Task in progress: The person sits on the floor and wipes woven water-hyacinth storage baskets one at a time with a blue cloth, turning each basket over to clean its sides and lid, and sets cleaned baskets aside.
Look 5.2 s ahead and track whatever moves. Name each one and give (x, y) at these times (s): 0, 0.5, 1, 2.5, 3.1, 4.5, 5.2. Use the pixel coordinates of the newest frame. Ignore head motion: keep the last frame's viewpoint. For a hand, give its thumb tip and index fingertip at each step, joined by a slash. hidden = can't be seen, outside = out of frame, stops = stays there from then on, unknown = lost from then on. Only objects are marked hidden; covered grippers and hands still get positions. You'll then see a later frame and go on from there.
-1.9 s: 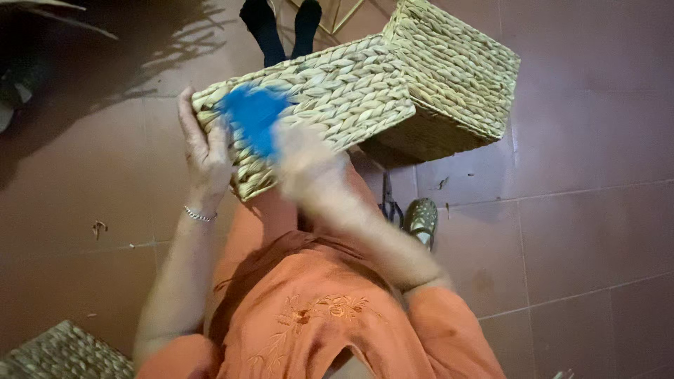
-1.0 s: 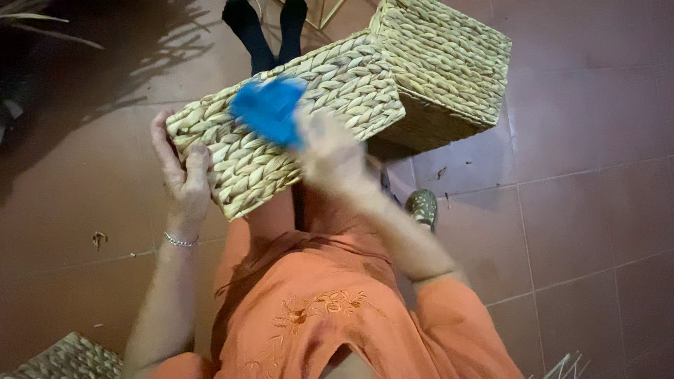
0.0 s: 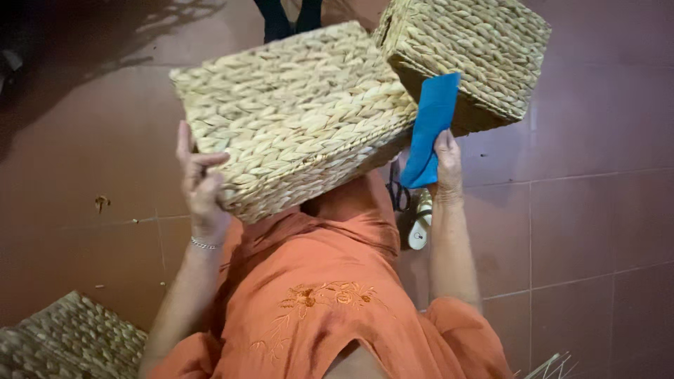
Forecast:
small woven water-hyacinth basket: (295, 121) (295, 124) (311, 118) (312, 120) (316, 112) (316, 118) (311, 121)
blue cloth: (431, 128) (355, 69) (297, 65) (271, 107) (195, 147) (331, 75) (402, 45)
left hand: (216, 175)/(225, 159) (259, 186)/(218, 132) (271, 187)/(224, 133) (274, 193)/(231, 143) (275, 182)/(244, 143) (275, 179)/(226, 126) (276, 182)/(229, 127)
right hand: (443, 132)/(430, 125) (368, 96)/(381, 71) (318, 95)/(318, 75) (299, 135)/(292, 115) (233, 166)/(221, 138) (334, 106)/(340, 90) (386, 70)/(404, 58)

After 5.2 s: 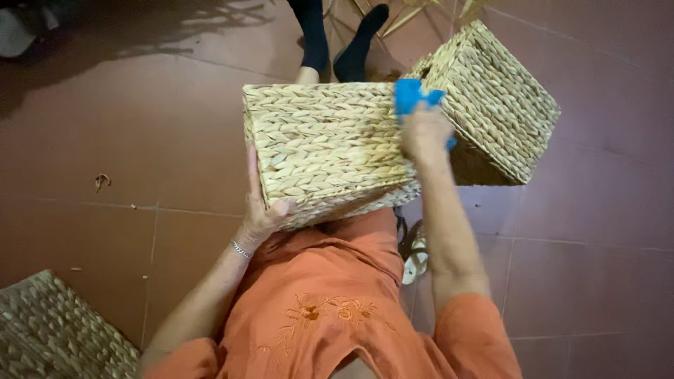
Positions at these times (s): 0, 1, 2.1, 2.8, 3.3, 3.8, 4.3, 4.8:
small woven water-hyacinth basket: (329, 153) (311, 161) (336, 158) (360, 162) (322, 175) (279, 138) (288, 126) (309, 147)
blue cloth: (415, 99) (391, 118) (499, 186) (258, 208) (418, 109) (348, 102) (365, 130) (366, 147)
left hand: (288, 203)/(251, 144) (228, 118)/(228, 114) (234, 113)/(227, 106) (235, 133)/(237, 152) (226, 135)/(231, 151) (152, 164)/(159, 183) (207, 119)/(218, 125) (270, 119)/(283, 119)
right hand: (398, 117)/(415, 110) (391, 129)/(410, 114) (493, 205)/(501, 178) (304, 243)/(304, 207) (414, 141)/(432, 124) (348, 147)/(371, 110) (376, 137)/(378, 114) (362, 157)/(374, 136)

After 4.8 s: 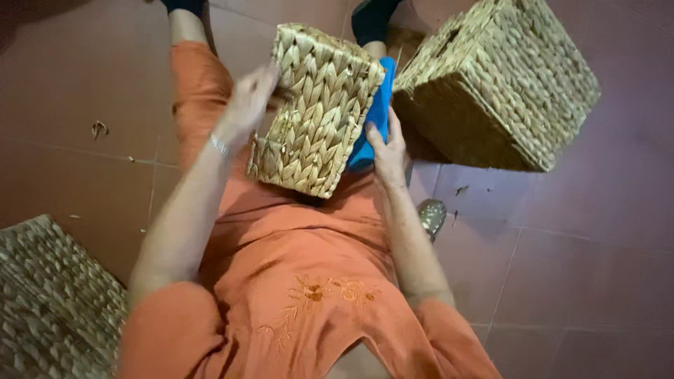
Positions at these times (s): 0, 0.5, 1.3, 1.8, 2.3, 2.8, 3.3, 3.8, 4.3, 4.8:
small woven water-hyacinth basket: (314, 111) (338, 95) (333, 91) (316, 111) (321, 107) (334, 92) (326, 109) (324, 102) (334, 87) (324, 103)
blue cloth: (375, 116) (332, 132) (308, 153) (354, 29) (359, 31) (300, 160) (338, 85) (373, 24) (308, 123) (352, 85)
left hand: (273, 76)/(288, 78) (282, 128)/(288, 139) (276, 122)/(282, 135) (274, 125)/(281, 138) (276, 129)/(280, 150) (276, 125)/(278, 148) (273, 124)/(279, 147) (273, 120)/(282, 141) stops
right hand: (369, 126)/(384, 105) (348, 171)/(350, 143) (331, 180)/(318, 150) (338, 76)/(356, 38) (362, 70)/(371, 31) (329, 182)/(311, 154) (339, 131)/(343, 93) (370, 68)/(385, 28) (343, 144)/(327, 115) (365, 91)/(371, 62)

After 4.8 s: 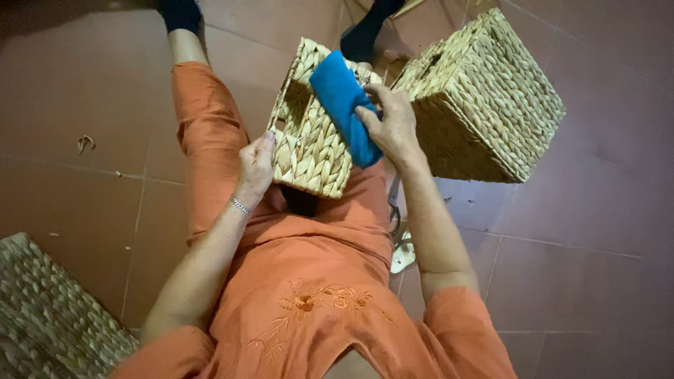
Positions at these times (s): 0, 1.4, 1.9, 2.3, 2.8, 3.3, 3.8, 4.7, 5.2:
small woven water-hyacinth basket: (316, 121) (320, 117) (313, 120) (324, 114) (325, 104) (318, 123) (320, 113) (316, 109) (316, 109)
blue cloth: (344, 105) (336, 160) (364, 83) (314, 181) (299, 150) (325, 72) (351, 159) (340, 158) (333, 143)
left hand: (269, 135)/(276, 156) (263, 137)/(264, 160) (261, 139)/(268, 159) (267, 141)/(273, 163) (265, 133)/(279, 153) (270, 135)/(283, 150) (284, 153)/(269, 131) (324, 159)/(313, 154) (326, 186)/(312, 146)
right hand: (357, 111)/(362, 85) (334, 192)/(357, 150) (369, 113)/(381, 75) (346, 194)/(330, 163) (333, 176)/(313, 139) (340, 105)/(344, 63) (359, 166)/(346, 142) (342, 178)/(341, 155) (320, 191)/(339, 145)

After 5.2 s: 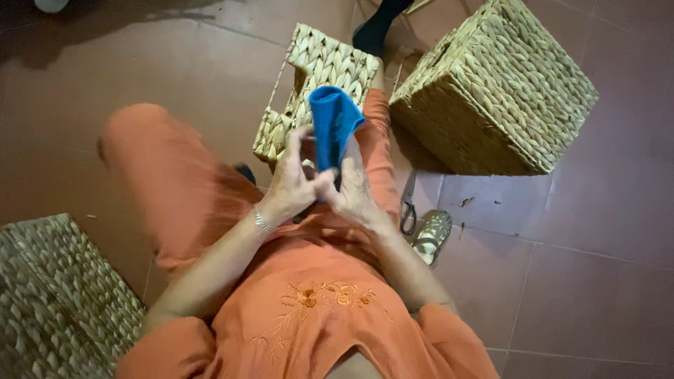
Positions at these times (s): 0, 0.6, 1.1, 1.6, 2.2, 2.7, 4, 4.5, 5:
small woven water-hyacinth basket: (314, 93) (325, 87) (331, 94) (323, 105) (320, 115) (332, 96) (312, 133) (311, 82) (312, 94)
blue cloth: (334, 126) (302, 148) (305, 122) (357, 19) (322, 42) (298, 165) (352, 72) (348, 77) (289, 163)
left hand: (328, 171)/(314, 131) (275, 126)/(282, 127) (285, 135)/(289, 152) (279, 135)/(285, 150) (276, 131)/(282, 149) (277, 133)/(283, 150) (260, 117)/(282, 126) (272, 76)/(277, 97) (268, 128)/(274, 142)
right hand: (320, 175)/(339, 129) (341, 152)/(313, 127) (343, 134)/(326, 106) (370, 57)/(372, 23) (351, 72)/(340, 36) (328, 176)/(313, 148) (351, 90)/(362, 71) (343, 108)/(354, 84) (304, 183)/(302, 154)

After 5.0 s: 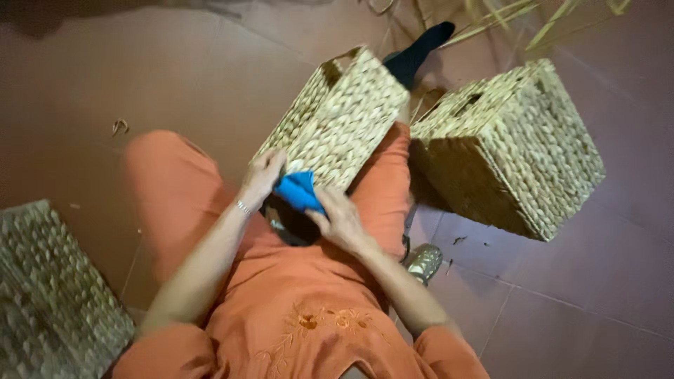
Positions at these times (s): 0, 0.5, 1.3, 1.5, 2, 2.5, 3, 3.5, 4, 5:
small woven water-hyacinth basket: (332, 124) (333, 134) (313, 131) (310, 136) (329, 109) (327, 127) (324, 129) (331, 124) (319, 134) (329, 119)
blue cloth: (299, 192) (323, 137) (291, 160) (368, 75) (291, 180) (326, 98) (358, 88) (286, 208) (380, 77) (278, 151)
left hand: (281, 149)/(284, 161) (280, 159)/(280, 174) (249, 149)/(249, 162) (256, 146)/(255, 162) (279, 135)/(282, 150) (272, 132)/(276, 145) (267, 133)/(268, 151) (267, 132)/(271, 147) (265, 133)/(267, 153) (243, 124)/(265, 146)
right hand: (311, 213)/(313, 185) (344, 153)/(338, 125) (318, 170)/(306, 149) (362, 89)/(368, 59) (321, 185)/(303, 163) (341, 116)/(338, 86) (366, 109)/(368, 78) (313, 214)/(297, 191) (372, 86)/(388, 58) (306, 162)/(290, 133)

